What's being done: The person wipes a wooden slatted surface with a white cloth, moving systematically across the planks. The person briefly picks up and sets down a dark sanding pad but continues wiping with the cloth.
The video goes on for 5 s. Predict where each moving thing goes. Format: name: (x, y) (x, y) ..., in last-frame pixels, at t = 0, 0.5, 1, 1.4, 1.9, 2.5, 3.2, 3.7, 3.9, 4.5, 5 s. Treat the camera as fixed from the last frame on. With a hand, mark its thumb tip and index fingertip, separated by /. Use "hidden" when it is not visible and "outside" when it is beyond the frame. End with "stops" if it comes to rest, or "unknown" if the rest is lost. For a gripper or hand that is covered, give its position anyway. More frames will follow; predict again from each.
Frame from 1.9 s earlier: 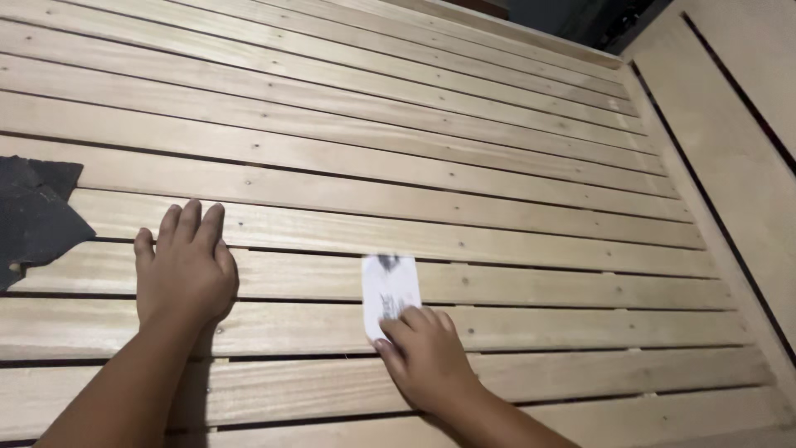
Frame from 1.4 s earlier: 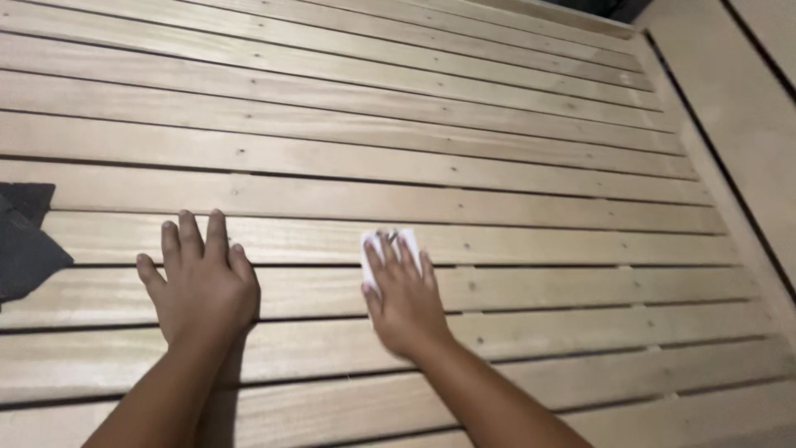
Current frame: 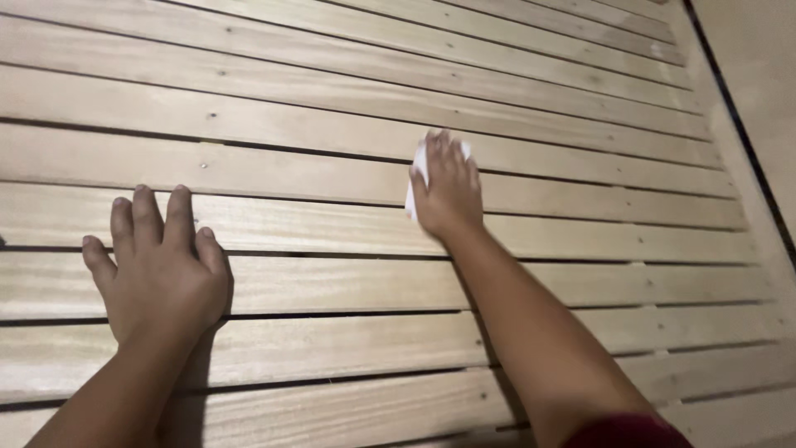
white sandpaper sheet with orange face: (438, 178) (448, 224) (444, 222) (437, 342) (380, 340) (424, 175) (424, 255) (427, 320) (217, 356) (425, 324) (368, 341)
left hand: (207, 234)/(176, 189) (213, 216)/(187, 172) (223, 215)/(200, 175) (410, 345)/(421, 293) (417, 356)/(418, 301) (465, 182)/(456, 133) (451, 263)/(463, 217) (447, 351)/(458, 300) (243, 385)/(268, 335) (450, 342)/(453, 291) (392, 382)/(409, 346)
right hand: (406, 158)/(428, 114) (433, 282)/(450, 232) (457, 253)/(460, 244) (460, 314)/(458, 302) (472, 279)/(496, 244) (475, 284)/(495, 247) (481, 286)/(493, 249) (483, 277)/(496, 242) (485, 273)/(498, 239) (510, 264)/(529, 230) (510, 344)/(534, 306)

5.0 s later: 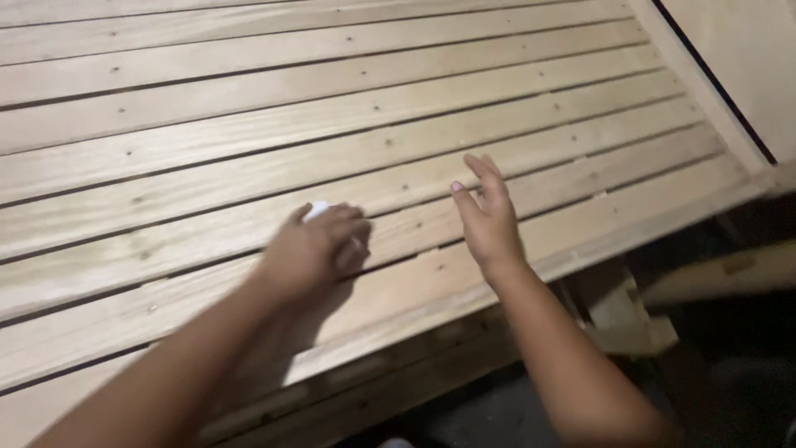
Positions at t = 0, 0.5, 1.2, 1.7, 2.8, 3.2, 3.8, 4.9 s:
white sandpaper sheet with orange face: (327, 228) (282, 328) (230, 337) (496, 241) (396, 250) (404, 219) (264, 232) (104, 204)
left hand: (357, 252)/(367, 225) (270, 279)/(275, 259) (208, 365)/(254, 335) (491, 279)/(513, 247) (399, 276)/(428, 246) (412, 243)/(427, 208) (270, 257)/(286, 212) (142, 179)/(106, 140)
right hand: (445, 187)/(459, 152) (273, 286)/(274, 257) (430, 237)/(440, 213) (515, 235)/(533, 210) (491, 221)/(511, 204) (478, 229)/(502, 211) (429, 189)/(447, 160) (313, 168)/(336, 130)

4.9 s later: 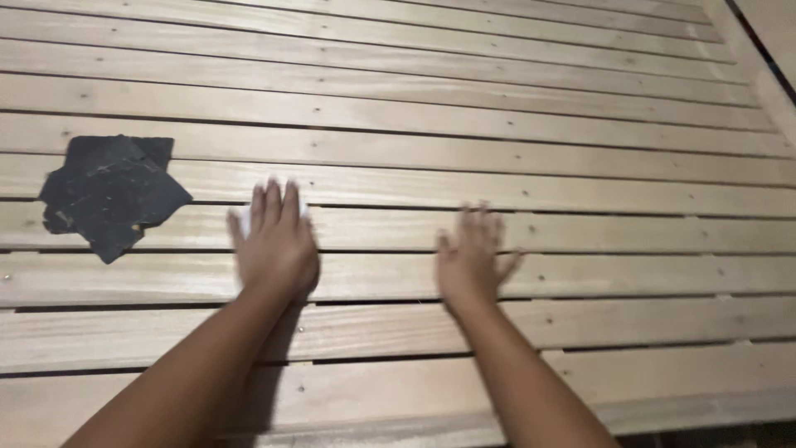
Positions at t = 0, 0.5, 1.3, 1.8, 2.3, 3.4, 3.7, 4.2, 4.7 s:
white sandpaper sheet with orange face: (272, 224) (282, 271) (279, 150) (291, 194) (252, 167) (289, 185) (286, 162) (308, 188) (290, 268)
left hand: (309, 211)/(290, 171) (315, 275)/(297, 233) (303, 186)/(293, 147) (272, 161)/(279, 156) (279, 178)/(254, 145) (317, 194)/(304, 155) (318, 178)/(304, 140) (337, 202)/(325, 165) (223, 225)/(171, 202)
right hand: (442, 232)/(471, 202) (379, 201)/(398, 164) (378, 205)/(396, 170) (379, 206)/(397, 171) (379, 208)/(398, 172) (381, 207)/(399, 172) (382, 204)/(399, 170) (383, 206)/(400, 170) (388, 201)/(403, 167)

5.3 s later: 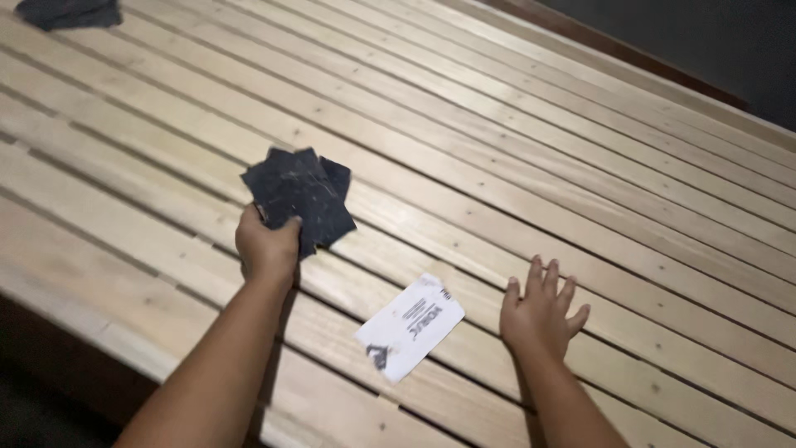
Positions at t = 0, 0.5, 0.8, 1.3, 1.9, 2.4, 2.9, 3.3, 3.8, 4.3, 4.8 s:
white sandpaper sheet with orange face: (410, 327) (410, 327) (410, 327) (410, 327) (410, 327) (410, 327) (403, 323) (425, 325) (419, 291) (465, 208) (388, 305)
stack of dark sandpaper pieces: (300, 198) (165, 107) (55, 23) (87, 19) (123, 16) (244, 113) (604, 337) (657, 400) (669, 418) stops
left hand: (300, 215)/(257, 191) (160, 115)/(157, 117) (65, 36)/(59, 29) (95, 36)/(37, 14) (135, 33)/(126, 14) (263, 136)/(274, 128) (454, 362)/(476, 327) (433, 358)/(452, 304) (427, 298)/(436, 257) (476, 219)/(486, 187) (394, 339)/(412, 280)
right hand: (512, 281)/(540, 257) (321, 194)/(362, 167) (240, 159)/(277, 135) (248, 171)/(284, 143) (238, 164)/(278, 139) (278, 120)/(300, 112) (616, 343)/(659, 332) (661, 384)/(749, 403) (482, 265)/(511, 245) (478, 275)/(507, 254) (477, 269)/(508, 252)

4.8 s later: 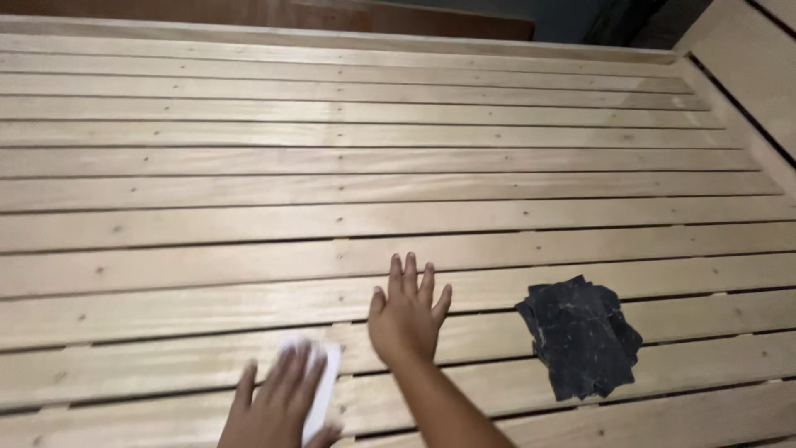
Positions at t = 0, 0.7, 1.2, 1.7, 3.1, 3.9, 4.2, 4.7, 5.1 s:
white sandpaper sheet with orange face: (305, 386) (275, 409) (323, 245) outside (412, 382) outside (425, 438) outside outside
left hand: (333, 408)/(319, 343) (295, 423)/(305, 368) (347, 259)/(348, 224) (66, 378)/(38, 344) (419, 411)/(442, 373) outside/(262, 446) outside/(468, 442) outside outside
right hand: (378, 291)/(399, 258) (377, 287)/(399, 254) (383, 285)/(401, 251) (389, 309)/(401, 272) (466, 341)/(470, 307) outside/(478, 447) outside outside/(484, 447) outside

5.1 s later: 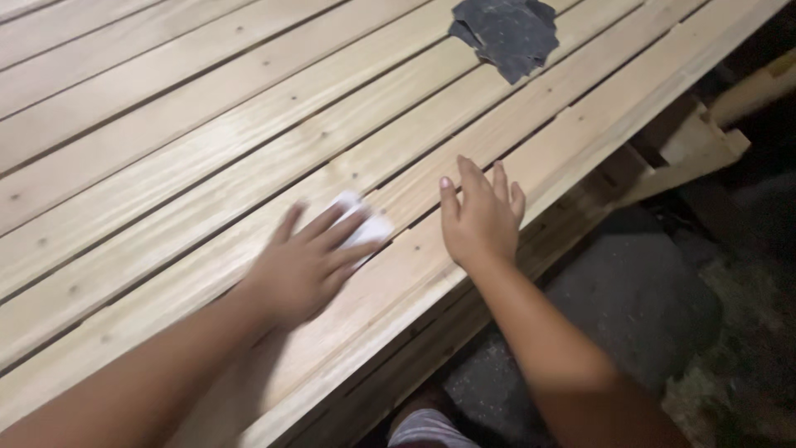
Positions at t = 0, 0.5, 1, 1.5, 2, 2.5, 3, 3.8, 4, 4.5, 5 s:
white sandpaper sheet with orange face: (348, 231) (349, 246) (305, 324) (423, 236) (257, 332) (381, 187) (103, 311) outside (65, 215) (160, 115) (189, 69)
left hand: (355, 265)/(379, 239) (347, 280)/(373, 254) (302, 377)/(336, 337) (428, 275)/(453, 245) (262, 380)/(293, 333) (394, 220)/(405, 179) (148, 332)/(138, 280) (13, 281)/outside (106, 196)/(54, 181) (176, 115)/(149, 82) (223, 74)/(196, 37)
right hand: (445, 183)/(463, 158) (454, 173)/(484, 139) (457, 170)/(488, 136) (465, 164)/(490, 133) (460, 170)/(483, 140) (454, 170)/(478, 141) (442, 180)/(465, 148) (302, 91)/(299, 64) (299, 88)/(300, 60) (298, 74)/(298, 47) (276, 57)/(282, 32)

